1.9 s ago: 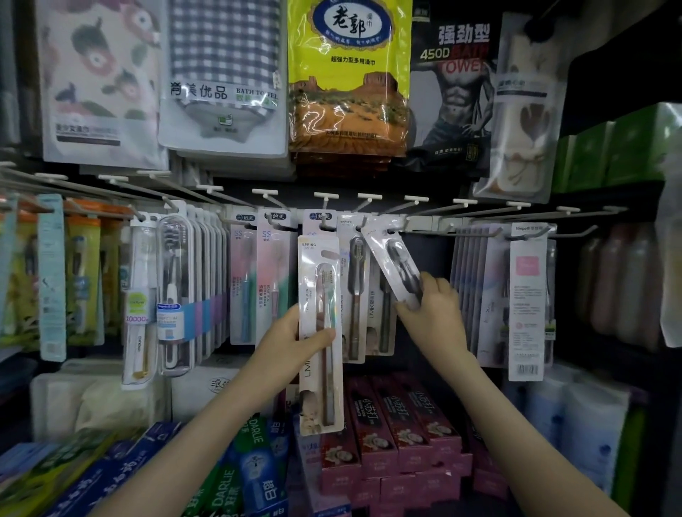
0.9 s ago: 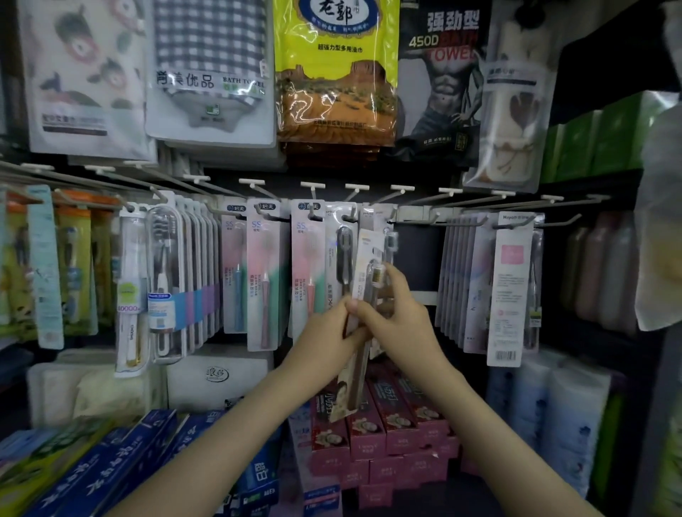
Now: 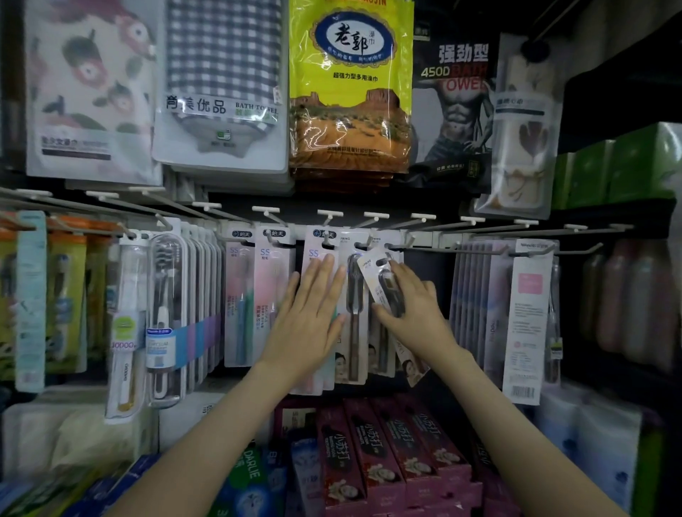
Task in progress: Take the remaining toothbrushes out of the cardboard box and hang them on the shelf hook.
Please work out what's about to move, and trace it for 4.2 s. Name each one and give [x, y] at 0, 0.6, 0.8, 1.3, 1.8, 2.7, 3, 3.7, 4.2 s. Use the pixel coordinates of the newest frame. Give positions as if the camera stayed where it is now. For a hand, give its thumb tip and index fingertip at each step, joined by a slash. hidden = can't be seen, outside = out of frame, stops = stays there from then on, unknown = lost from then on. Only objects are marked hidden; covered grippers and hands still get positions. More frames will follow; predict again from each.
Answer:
beige toothbrush pack: [392, 311] [395, 307] [392, 302] [411, 295] [392, 304] hidden hidden hidden hidden
left hand: [344, 307]/[338, 263] [349, 314]/[352, 267] [343, 320]/[351, 267] [340, 322]/[350, 269] [338, 325]/[350, 272] outside outside outside outside
right hand: [373, 302]/[393, 256] [383, 293]/[397, 256] [382, 291]/[395, 255] [392, 290]/[404, 247] [376, 280]/[410, 258] outside outside outside outside

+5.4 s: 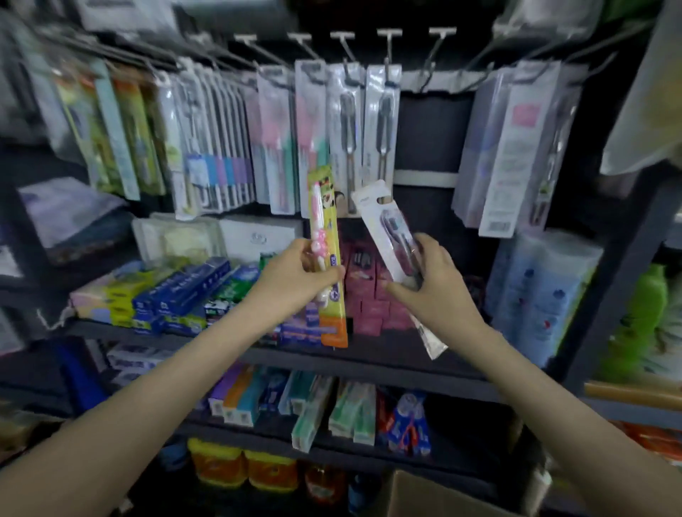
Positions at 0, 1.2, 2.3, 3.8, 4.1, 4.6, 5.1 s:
white pack with dark toothbrush: [399, 261] [420, 151] [431, 132] [397, 144] [397, 144] hidden hidden
yellow pack with pink children's toothbrush: [327, 256] [310, 147] [312, 151] [217, 179] [178, 189] [46, 174] [32, 117]
left hand: [345, 264]/[325, 261] [326, 159]/[312, 142] [323, 171]/[311, 143] [214, 183]/[223, 159] [167, 197]/[189, 170] outside outside
right hand: [382, 284]/[407, 235] [401, 168]/[439, 131] [423, 150]/[450, 119] [238, 215]/[237, 175] [200, 210]/[207, 196] [59, 178]/[76, 167] [55, 126]/[71, 115]

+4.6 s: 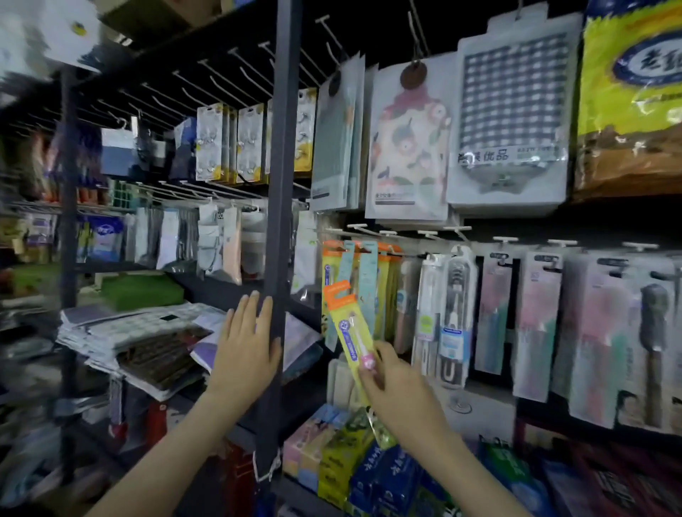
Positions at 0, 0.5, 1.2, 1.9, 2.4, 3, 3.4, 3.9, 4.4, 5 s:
yellow pack with pink children's toothbrush: [360, 357] [316, 284] [312, 284] hidden hidden hidden hidden hidden hidden hidden
left hand: [270, 352]/[263, 308] [278, 316]/[284, 281] [324, 370]/[322, 336] unknown
right hand: [361, 357]/[366, 343] [326, 289]/[336, 279] [337, 351]/[351, 319] unknown

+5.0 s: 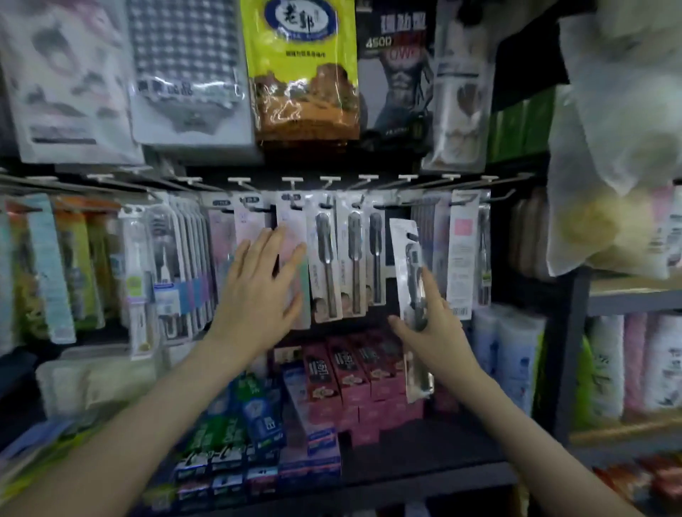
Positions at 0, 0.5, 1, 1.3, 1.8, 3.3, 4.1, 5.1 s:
beige toothbrush pack: [412, 307] [416, 266] [406, 254] [402, 251] [356, 256] stops
yellow pack with yellow children's toothbrush: hidden hidden hidden hidden hidden outside hidden [239, 452]
left hand: [296, 294]/[296, 245] [293, 271]/[299, 221] [308, 287]/[309, 231] [311, 286]/[306, 231] [326, 286]/[304, 240] outside outside [233, 485]/[245, 467]
right hand: [389, 315]/[423, 260] [389, 272]/[427, 226] [395, 269]/[418, 218] [401, 273]/[410, 222] [369, 266]/[390, 231] outside outside [222, 454]/[238, 438]

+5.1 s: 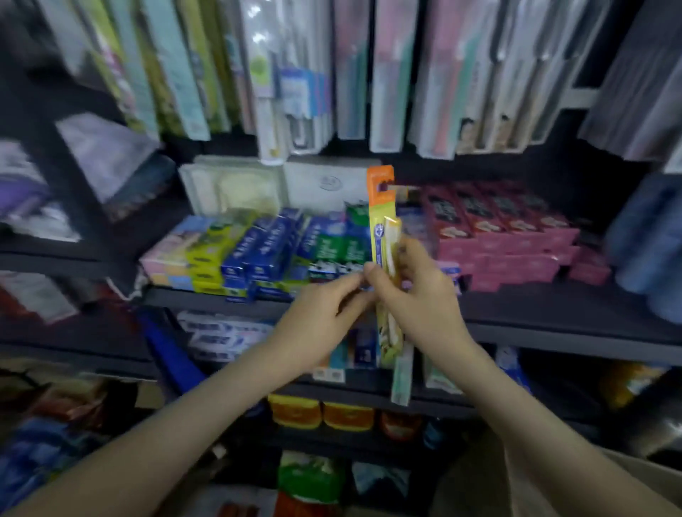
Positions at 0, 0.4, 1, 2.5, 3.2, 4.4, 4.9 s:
yellow pack with yellow children's toothbrush: [386, 264] [182, 92] [86, 12] hidden hidden hidden [90, 29]
teal toothbrush in clear tube: [632, 495] [632, 495] [632, 495] [632, 495] [632, 495] [614, 200] [408, 122]
left hand: [372, 292]/[381, 280] [43, 77]/[45, 94] outside [587, 515]/[585, 509] outside/[570, 493] [539, 232]/[546, 233] [359, 104]/[381, 91]
right hand: [366, 263]/[377, 253] [156, 104]/[162, 52] [76, 21]/outside outside/[661, 516] outside [577, 210]/[585, 197] [372, 98]/[378, 65]

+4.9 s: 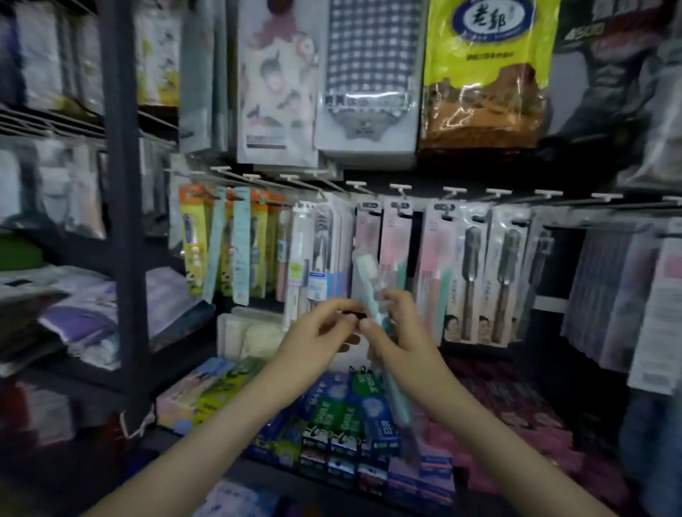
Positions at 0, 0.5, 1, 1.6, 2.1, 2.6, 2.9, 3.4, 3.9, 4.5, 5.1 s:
teal toothbrush in clear tube: [384, 336] [276, 289] [241, 249] [254, 236] [239, 230] stops
pink toothbrush in clear tube: outside outside outside outside outside outside outside outside outside [379, 462] [248, 298]
left hand: [353, 315]/[368, 309] [209, 267]/[211, 239] [237, 238]/[221, 193] [250, 255]/[237, 211] [246, 295]/[246, 253] outside outside outside outside [372, 461]/[378, 424] [250, 254]/[244, 227]
right hand: [359, 316]/[367, 294] [280, 259]/[275, 273] [252, 224]/[246, 231] [276, 233]/[270, 232] [252, 272]/[269, 246] outside outside outside outside [388, 496]/[401, 479] [242, 284]/[255, 285]

